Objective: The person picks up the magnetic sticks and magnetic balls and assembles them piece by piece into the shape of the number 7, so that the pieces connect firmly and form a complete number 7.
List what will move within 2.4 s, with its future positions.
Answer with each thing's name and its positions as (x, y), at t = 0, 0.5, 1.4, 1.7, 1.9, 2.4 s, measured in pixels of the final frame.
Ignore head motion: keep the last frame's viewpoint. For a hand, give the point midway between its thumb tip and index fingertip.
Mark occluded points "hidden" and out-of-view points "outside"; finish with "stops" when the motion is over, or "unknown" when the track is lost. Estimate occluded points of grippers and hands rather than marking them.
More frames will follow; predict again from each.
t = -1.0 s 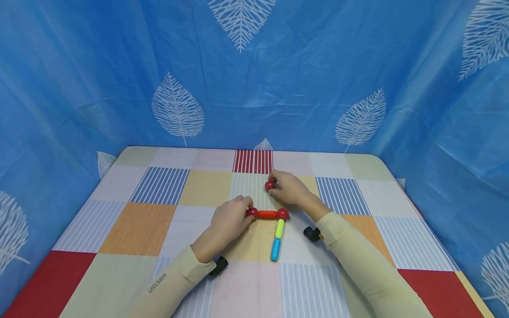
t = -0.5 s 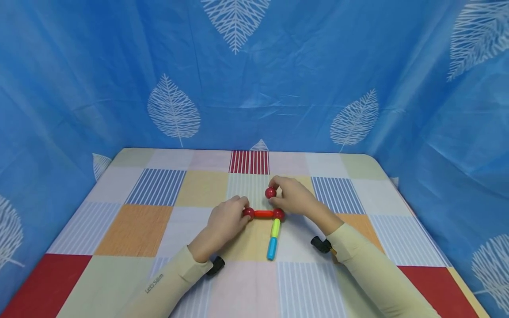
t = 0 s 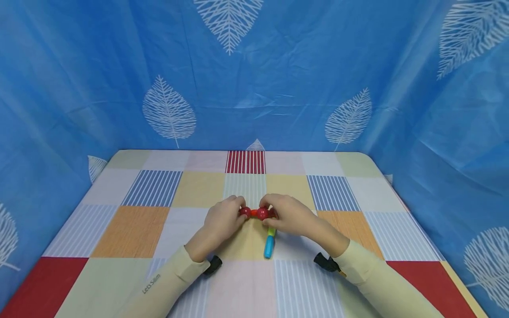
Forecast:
red magnetic ball: (263, 213) (258, 243) (257, 271) stops
left hand: (246, 214) (247, 214) (246, 214) (246, 214) (247, 215) (251, 239)
right hand: (263, 217) (259, 246) (259, 275) (257, 271) (263, 253) (271, 243)

